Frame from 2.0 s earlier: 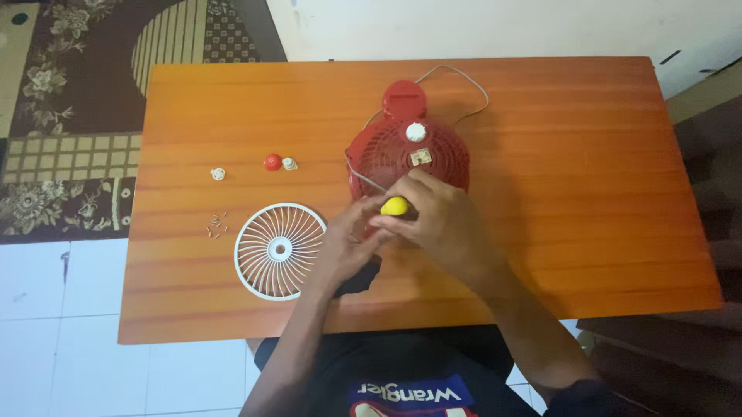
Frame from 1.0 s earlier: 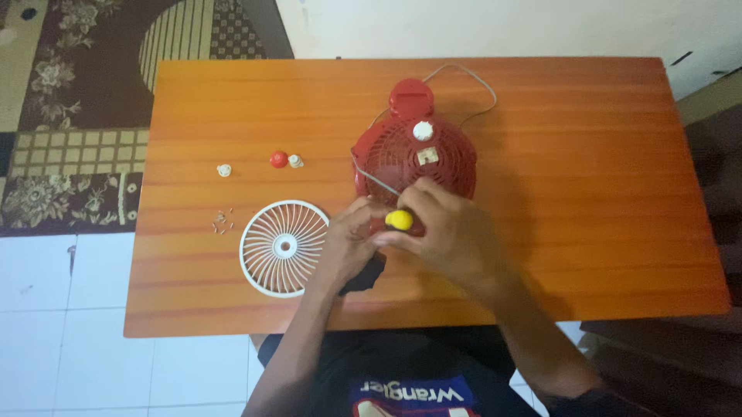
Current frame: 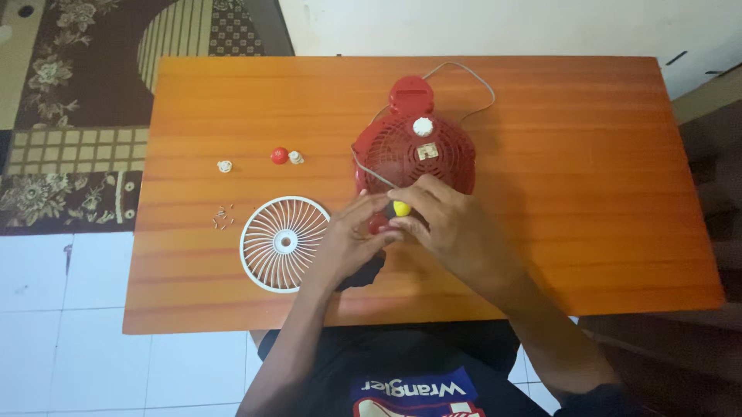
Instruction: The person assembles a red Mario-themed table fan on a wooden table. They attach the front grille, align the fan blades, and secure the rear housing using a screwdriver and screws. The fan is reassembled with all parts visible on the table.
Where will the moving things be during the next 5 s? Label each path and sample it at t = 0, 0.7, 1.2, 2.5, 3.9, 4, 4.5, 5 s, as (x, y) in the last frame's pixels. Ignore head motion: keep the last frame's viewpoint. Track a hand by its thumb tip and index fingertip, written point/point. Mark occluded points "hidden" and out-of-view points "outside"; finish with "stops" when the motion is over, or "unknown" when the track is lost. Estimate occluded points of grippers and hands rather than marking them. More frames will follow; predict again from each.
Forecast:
yellow and black screwdriver: (397, 210) (399, 208) (395, 211) (549, 196) (508, 208) stops
red table fan body: (414, 155) (413, 156) (412, 155) (415, 171) (401, 179) (401, 180) (438, 165) (410, 162)
left hand: (395, 231)/(391, 200) (390, 224)/(393, 200) (395, 228)/(394, 207) (389, 234)/(384, 201) (373, 110)/(368, 93) (359, 116)/(349, 98) (384, 209)/(376, 207) (426, 242)/(407, 227)
right hand: (392, 228)/(401, 199) (385, 227)/(389, 198) (375, 220)/(402, 208) (619, 200)/(629, 202) (449, 237)/(445, 224) (465, 224)/(457, 222) (479, 102)/(475, 110) (405, 65)/(413, 73)

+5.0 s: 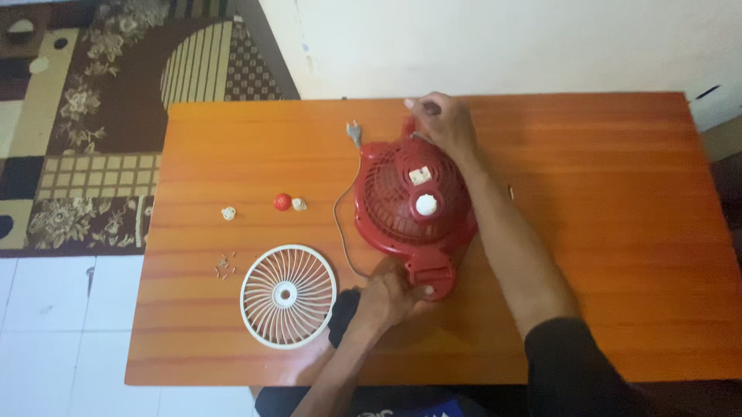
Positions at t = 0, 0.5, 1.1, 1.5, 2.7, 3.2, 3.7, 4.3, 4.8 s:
grey power cord with plug: (351, 266) (378, 279) (406, 300) (437, 337) (512, 144) (516, 167) stops
left hand: (430, 287)/(410, 269) (346, 192)/(338, 188) (346, 225)/(336, 221) (345, 257)/(342, 252) (431, 299)/(430, 272) (324, 279)/(324, 267) (220, 275)/(215, 272) (232, 269)/(231, 267) (334, 226)/(330, 220)
right hand: (409, 104)/(419, 109) (478, 227)/(483, 222) (472, 251)/(464, 254) (512, 248)/(493, 249) (503, 145)/(499, 138) (425, 192)/(420, 193) (244, 259)/(231, 254) (241, 258)/(240, 251) (372, 283)/(373, 277)

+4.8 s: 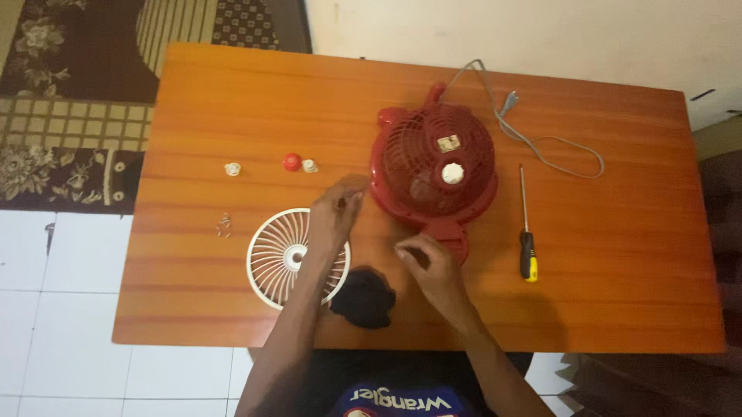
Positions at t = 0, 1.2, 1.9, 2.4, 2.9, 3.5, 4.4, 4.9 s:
small metal screw: (398, 247) (452, 246) (497, 182) hidden hidden hidden hidden hidden
left hand: (361, 193)/(356, 187) (370, 187)/(373, 182) (376, 203)/(379, 185) (374, 203)/(374, 184) (374, 203)/(373, 182) (374, 206)/(373, 182) (225, 235)/(222, 227) (218, 229)/(215, 223)
right hand: (399, 252)/(399, 246) (457, 249)/(455, 244) (502, 189)/(504, 182) (501, 179)/(499, 172) (491, 188)/(492, 176) (492, 188)/(494, 175) (253, 228)/(248, 222) (240, 225)/(236, 220)

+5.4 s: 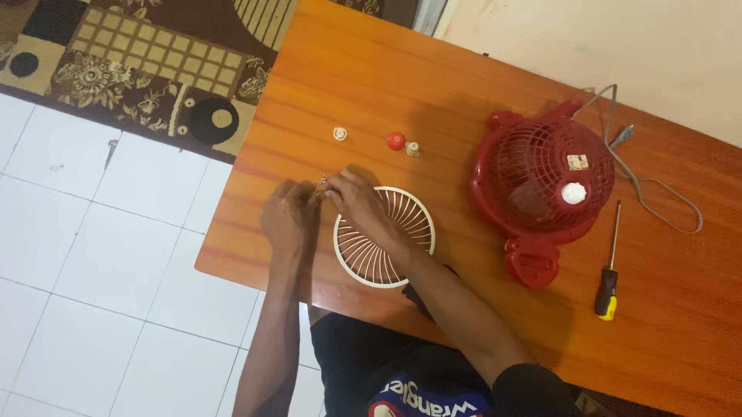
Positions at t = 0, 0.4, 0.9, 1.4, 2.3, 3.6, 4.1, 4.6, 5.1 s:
yellow and black screwdriver: (611, 266) (611, 266) (611, 266) (611, 266) (611, 266) (611, 266) (611, 266) (631, 258) (731, 198)
small metal screw: hidden hidden (561, 249) (549, 220) hidden hidden hidden hidden hidden
left hand: (317, 195)/(311, 192) (313, 197)/(309, 197) (451, 210)/(454, 201) (493, 213)/(493, 208) (486, 216)/(491, 210) (484, 223)/(490, 211) (479, 216)/(482, 203) (514, 222)/(523, 200) (617, 196)/(630, 190)
right hand: (327, 194)/(325, 191) (376, 234)/(374, 227) (567, 251)/(562, 246) (554, 224)/(558, 220) (559, 227)/(562, 226) (557, 238)/(561, 228) (583, 234)/(597, 225) (615, 284)/(628, 281) (711, 177)/(730, 189)

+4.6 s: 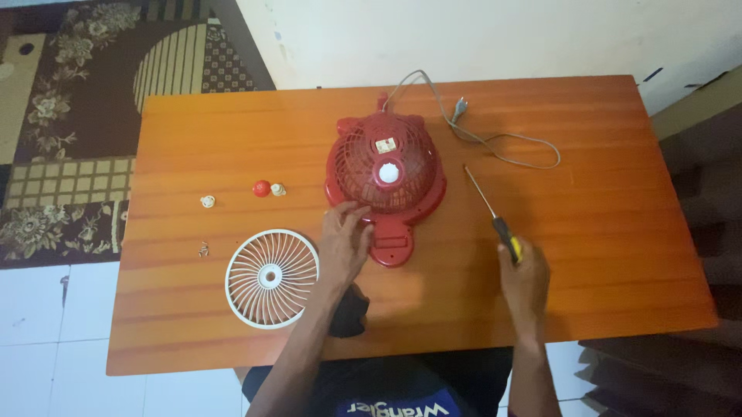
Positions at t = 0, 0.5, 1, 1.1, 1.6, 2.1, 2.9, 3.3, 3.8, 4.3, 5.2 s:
yellow and black screwdriver: (495, 218) (482, 143) (475, 125) (476, 124) (479, 121) (499, 117) (498, 121) (494, 129) (494, 128) (491, 123) (505, 116)
left hand: (371, 226)/(366, 205) (449, 170)/(457, 161) (450, 166)/(452, 160) (455, 167)/(453, 158) (461, 167)/(454, 162) (459, 169)/(456, 160) (459, 170)/(460, 161) (460, 173)/(458, 162) (456, 174)/(456, 166) (459, 170)/(453, 161) (472, 155)/(470, 131)
right hand: (499, 245)/(513, 238) (480, 132)/(502, 135) (466, 125)/(489, 130) (464, 126)/(487, 131) (460, 143)/(473, 101) (465, 135)/(495, 107) (465, 139)/(489, 121) (465, 142)/(496, 121) (464, 141)/(489, 123) (471, 139)/(491, 111) (463, 138)/(484, 118)

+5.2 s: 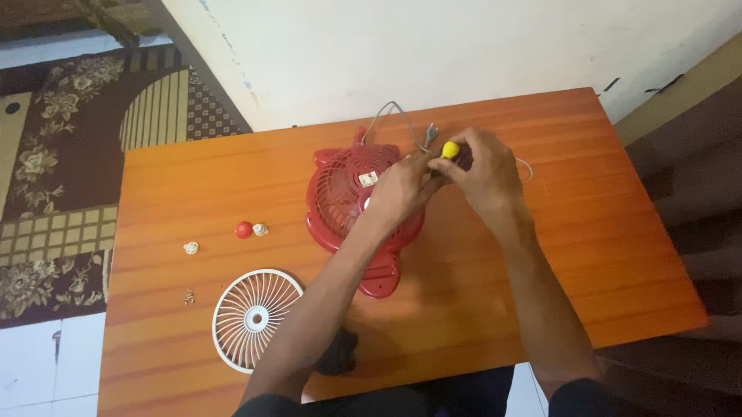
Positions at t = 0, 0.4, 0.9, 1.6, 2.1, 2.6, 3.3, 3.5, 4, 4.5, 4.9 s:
right hand: (432, 164)/(450, 144) (437, 167)/(441, 142) (436, 166)/(443, 138) (440, 159)/(455, 135) (438, 170)/(444, 136) (443, 165)/(458, 147) (440, 164)/(436, 137) (433, 160)/(439, 134) (427, 158)/(462, 150) (426, 161)/(435, 137) (429, 155)/(452, 142)

